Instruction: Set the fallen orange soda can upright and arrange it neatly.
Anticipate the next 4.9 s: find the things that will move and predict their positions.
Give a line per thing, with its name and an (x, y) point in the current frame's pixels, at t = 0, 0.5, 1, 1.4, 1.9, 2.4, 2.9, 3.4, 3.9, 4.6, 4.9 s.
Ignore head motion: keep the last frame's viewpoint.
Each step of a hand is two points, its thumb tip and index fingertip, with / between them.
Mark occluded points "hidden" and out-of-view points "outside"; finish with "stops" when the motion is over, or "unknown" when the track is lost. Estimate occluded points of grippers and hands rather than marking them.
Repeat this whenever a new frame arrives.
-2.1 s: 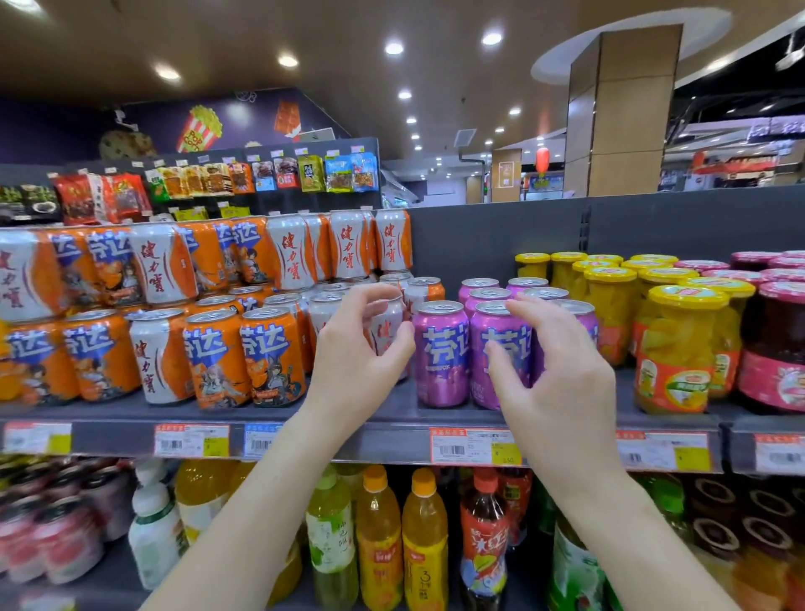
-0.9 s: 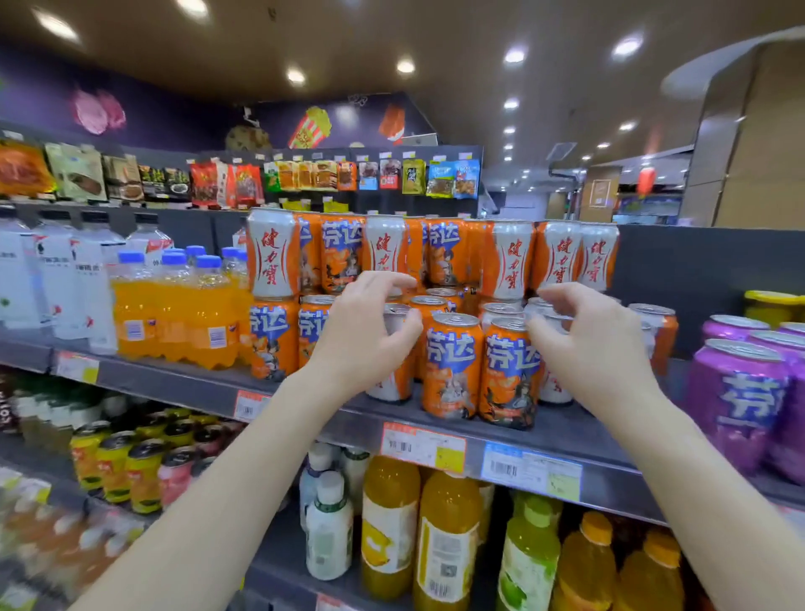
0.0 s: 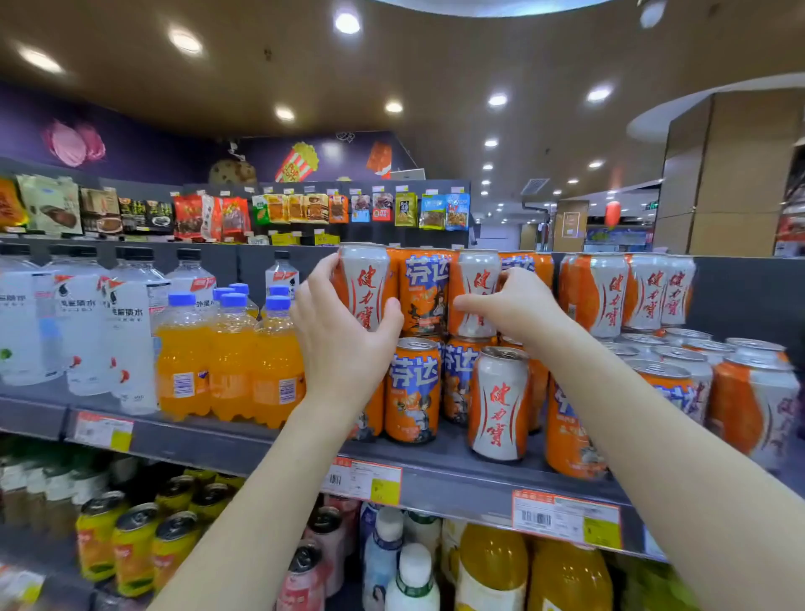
white and orange Jianlibao can: (364, 287) (363, 287) (503, 267) (678, 278) (701, 285) (663, 277) (734, 272) outside outside outside outside
white and orange Jianlibao can: (475, 294) (512, 265) (674, 272) outside (741, 294) (652, 296) stops
left hand: (393, 298)/(339, 260) (390, 298)/(336, 258) (528, 289)/(470, 238) (686, 303)/(616, 229) (694, 297)/(633, 233) (651, 294)/(596, 219) (701, 290)/(645, 207) outside/(746, 281) (714, 407)/(661, 348) (681, 410)/(644, 344) (561, 386)/(525, 322)
right hand: (452, 299)/(475, 290) (490, 270)/(521, 247) (650, 280)/(675, 259) (791, 317)/outside (724, 307)/(738, 268) (640, 297)/(668, 267) (719, 255)/(707, 251) outside/(794, 315) (714, 415)/(725, 383) (678, 391)/(701, 347) (627, 393)/(650, 368)

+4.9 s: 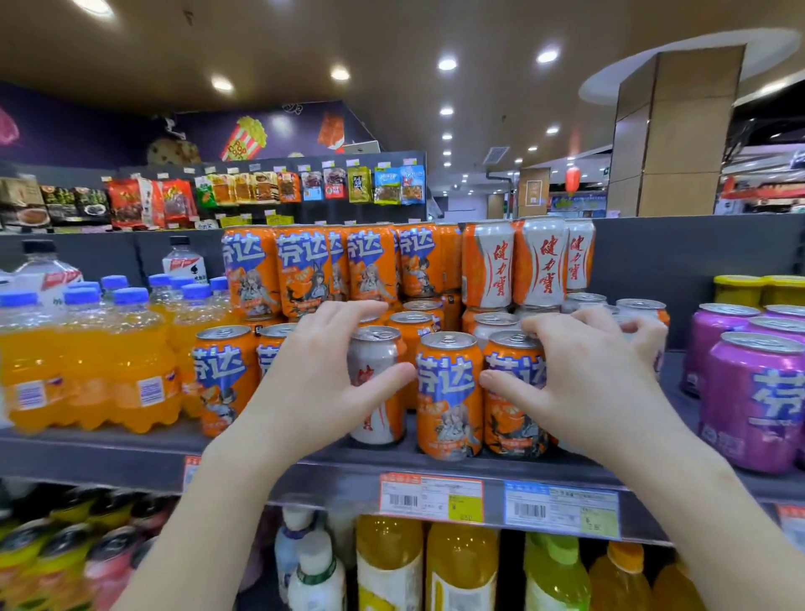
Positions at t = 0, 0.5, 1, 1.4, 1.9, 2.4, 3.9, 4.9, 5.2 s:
white and orange Jianlibao can: (376, 385) (372, 385) (351, 382) (342, 390) (326, 403) (326, 403) (490, 377) (491, 389) (491, 389)
orange Fanta can: (449, 396) (449, 396) (449, 396) (441, 395) (398, 334) (285, 367) (363, 381) (359, 382) (347, 383)
orange Fanta can: (516, 394) (515, 387) (497, 396) (498, 391) (479, 396) (417, 383) stops
left hand: (413, 366)/(390, 299) (394, 386)/(355, 323) (387, 385)/(324, 321) (464, 382)/(436, 311) (420, 323)/(392, 256) (305, 358)/(280, 283) (384, 378)/(361, 333) (378, 380)/(359, 332) (364, 377)/(346, 329)
right hand: (483, 368)/(521, 338) (474, 365)/(512, 321) (458, 375)/(499, 327) (469, 368)/(500, 314) (449, 377)/(478, 316) (392, 364)/(425, 320) (478, 372)/(517, 296) (401, 393)/(437, 352) (385, 398)/(440, 355)

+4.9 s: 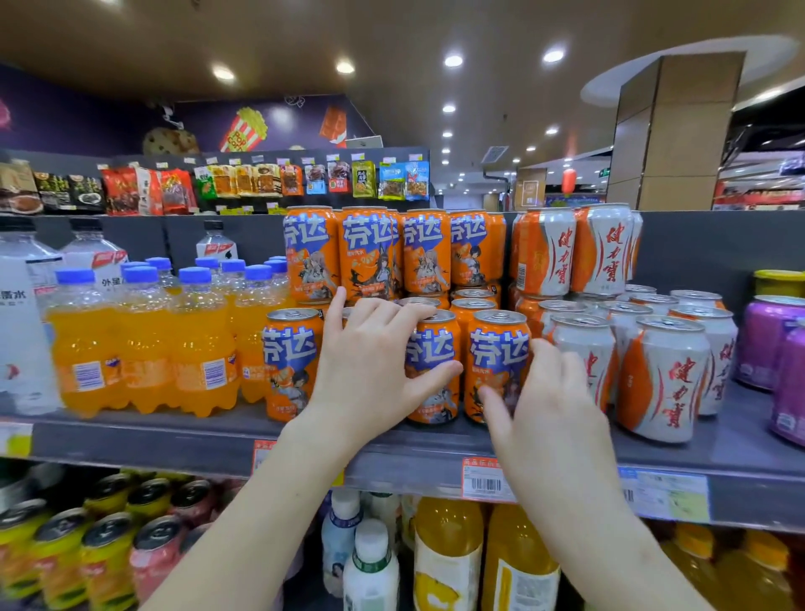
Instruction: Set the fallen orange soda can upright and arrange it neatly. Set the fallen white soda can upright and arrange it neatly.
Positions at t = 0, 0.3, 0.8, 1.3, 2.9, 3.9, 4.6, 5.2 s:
orange Fanta can: (431, 367) (419, 367) stops
orange Fanta can: (498, 365) (496, 366) (479, 365) stops
orange Fanta can: (292, 364) (292, 364) (294, 364) (297, 360) hidden (314, 360) stops
white and orange Jianlibao can: (697, 302) (697, 302) (697, 302) (697, 302) (697, 302) (695, 333) (747, 257) (770, 364)
left hand: (460, 363)/(429, 317) (442, 360)/(417, 313) (322, 384)/(260, 341) (316, 375)/(265, 338) (598, 398)/(547, 357) (762, 412)/(725, 362) (709, 405)/(679, 355) (688, 391)/(665, 351)
right hand: (480, 377)/(516, 336) (460, 383)/(514, 341) (449, 392)/(501, 349) (450, 391)/(502, 351) (649, 405)/(679, 371) (694, 316)/(703, 292) (761, 238)/(744, 215) (804, 352)/(735, 295)

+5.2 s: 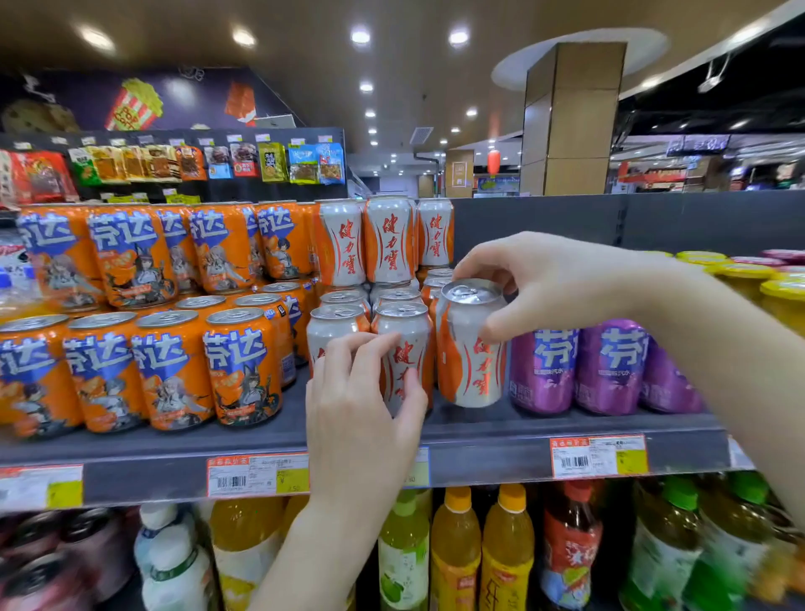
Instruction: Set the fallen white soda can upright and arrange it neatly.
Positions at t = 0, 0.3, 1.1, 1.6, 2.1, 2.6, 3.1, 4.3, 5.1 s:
white and orange Jianlibao can: (472, 343) (469, 361) (471, 360) (465, 360) (470, 368) stops
purple Fanta can: (543, 365) (543, 365) (543, 365) (543, 365) (543, 365) (549, 354) (534, 354) (526, 356) (524, 358)
purple Fanta can: (611, 363) (611, 363) (611, 363) (611, 363) (611, 363) (611, 363) (611, 363) (611, 363) (591, 357)
purple Fanta can: (673, 375) (673, 375) (673, 375) (673, 375) (691, 352) (690, 355) (688, 355) (658, 352) (654, 354)
left hand: (409, 373)/(393, 337) (362, 344)/(344, 310) (367, 378)/(307, 313) (370, 380)/(302, 315) (599, 423)/(582, 369) (587, 384)/(518, 330) (573, 372)/(506, 334) (572, 325)/(525, 304) (619, 337)/(581, 297)
right hand: (480, 331)/(448, 281) (475, 344)/(447, 294) (455, 399)/(501, 360) (460, 389)/(500, 346) (664, 343)/(720, 312) (653, 385)/(693, 335) (651, 383)/(690, 338) (627, 382)/(671, 333) (639, 382)/(669, 330)

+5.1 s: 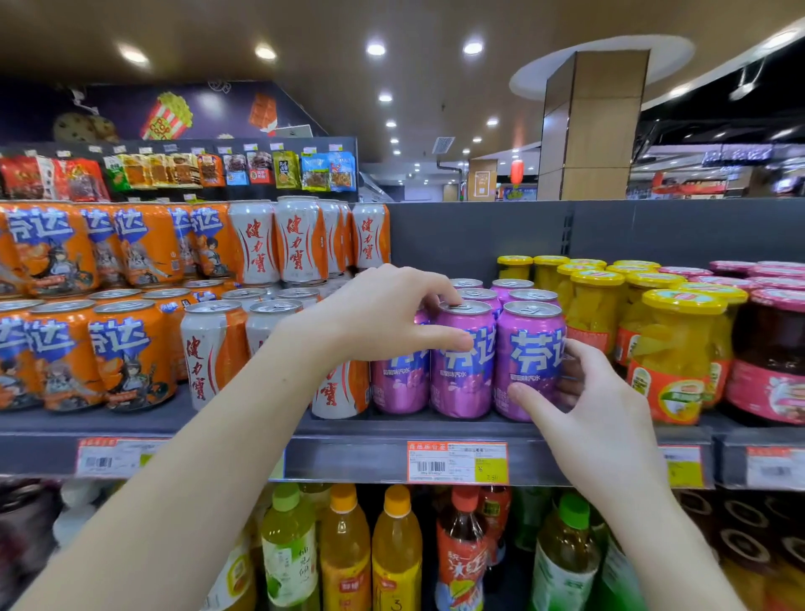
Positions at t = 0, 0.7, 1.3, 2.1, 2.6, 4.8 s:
purple Fanta can: (533, 299) (533, 299) (536, 300) (460, 295) (509, 296) hidden
purple Fanta can: (477, 297) (477, 297) (464, 296) (394, 299) stops
left hand: (474, 340)/(461, 299) (505, 274)/(495, 272) (497, 303)/(475, 288) (418, 292)/(412, 278) (441, 269)/(431, 262) (215, 358)/(159, 322)
right hand: (508, 389)/(551, 337) (571, 308)/(567, 289) (509, 308)/(532, 300) (439, 289)/(471, 280) (491, 274)/(515, 263) (365, 364)/(394, 340)

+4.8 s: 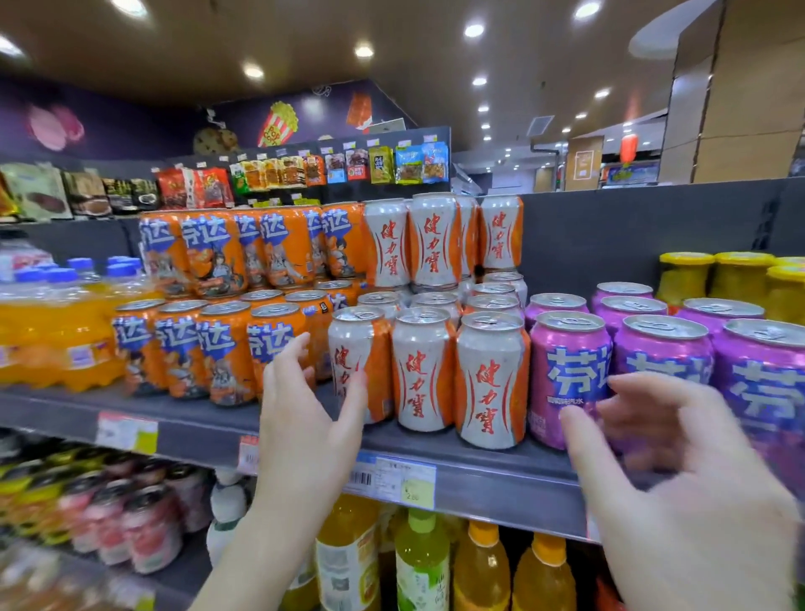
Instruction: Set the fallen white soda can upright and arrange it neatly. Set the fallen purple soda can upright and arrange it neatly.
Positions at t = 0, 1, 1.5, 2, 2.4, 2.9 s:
white and orange Jianlibao can: (360, 364) (340, 361) (347, 363) (354, 361) stops
purple Fanta can: (762, 384) (762, 384) (762, 384) (762, 384) (760, 400) (779, 409)
left hand: (361, 370)/(308, 328) (375, 393)/(332, 337) (376, 395)/(332, 339) (428, 405)/(383, 344) (502, 411)/(483, 363) (499, 422)/(481, 378)
right hand: (559, 403)/(601, 377) (398, 367)/(433, 313) (418, 372)/(430, 312) (735, 424)/outside (730, 437)/outside (752, 444)/outside

